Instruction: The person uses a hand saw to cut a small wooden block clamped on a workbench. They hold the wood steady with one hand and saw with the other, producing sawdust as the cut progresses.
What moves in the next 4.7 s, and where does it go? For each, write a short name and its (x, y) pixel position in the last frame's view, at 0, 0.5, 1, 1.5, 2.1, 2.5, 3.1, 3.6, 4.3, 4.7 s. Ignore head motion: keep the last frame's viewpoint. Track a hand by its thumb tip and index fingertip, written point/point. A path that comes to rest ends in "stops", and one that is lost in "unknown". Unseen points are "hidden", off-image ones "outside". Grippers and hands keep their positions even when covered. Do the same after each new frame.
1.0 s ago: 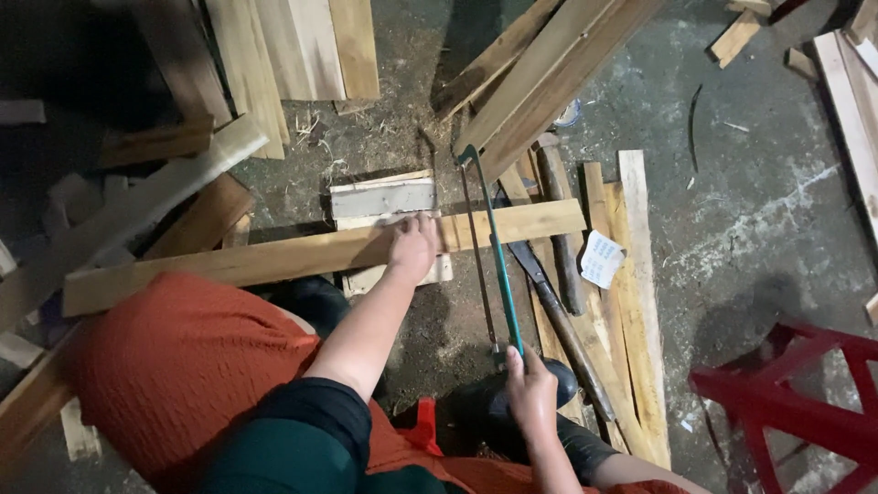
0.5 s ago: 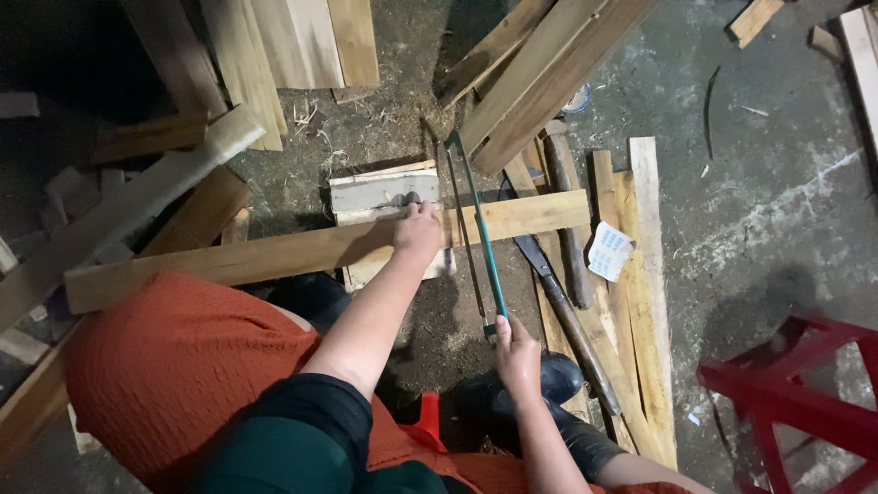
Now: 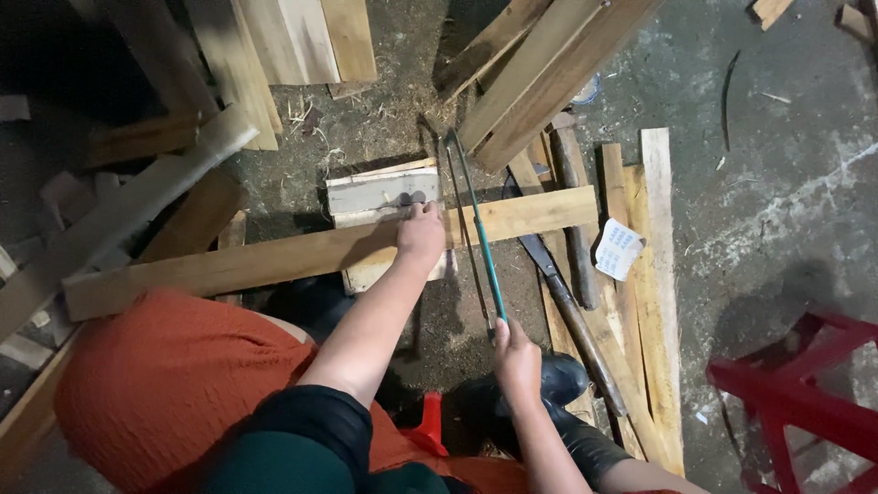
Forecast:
teal-framed hacksaw: (481, 233) (485, 243) (482, 232) (479, 200) (463, 201) (463, 207) (483, 250) (481, 248) (483, 243) (472, 242)
left hand: (426, 232)/(427, 234) (416, 224)/(435, 204) (429, 220)/(433, 204) (430, 232)/(431, 219) (436, 233)/(435, 206) (445, 219)/(442, 215) (418, 222)/(434, 192) (433, 205)/(435, 192) (437, 211)/(434, 177) (423, 223)/(425, 193)
right hand: (500, 323)/(497, 318) (505, 334)/(501, 342) (502, 308)/(498, 307) (497, 274)/(495, 279) (482, 291)/(485, 273) (479, 294)/(482, 283) (507, 338)/(503, 330) (500, 331)/(497, 328) (505, 329)/(502, 334) (497, 328)/(495, 336)

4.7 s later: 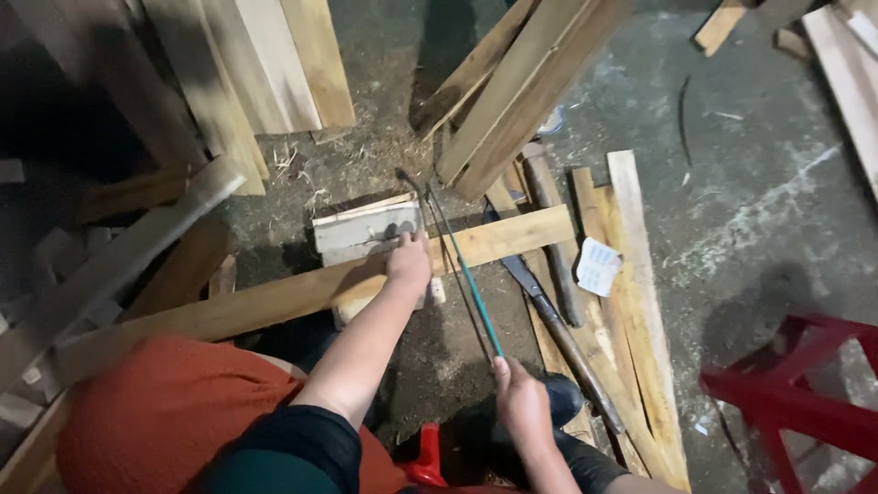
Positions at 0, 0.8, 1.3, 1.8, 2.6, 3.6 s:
teal-framed hacksaw: (466, 277) (452, 265) (436, 213) (432, 184) (432, 188) (447, 245)
left hand: (417, 261)/(417, 231) (408, 254)/(406, 250) stops
right hand: (498, 362)/(496, 369) (481, 353)/(477, 344) (460, 295)/(457, 291) (454, 261)/(452, 259) (454, 268)/(454, 267) (470, 331)/(475, 331)

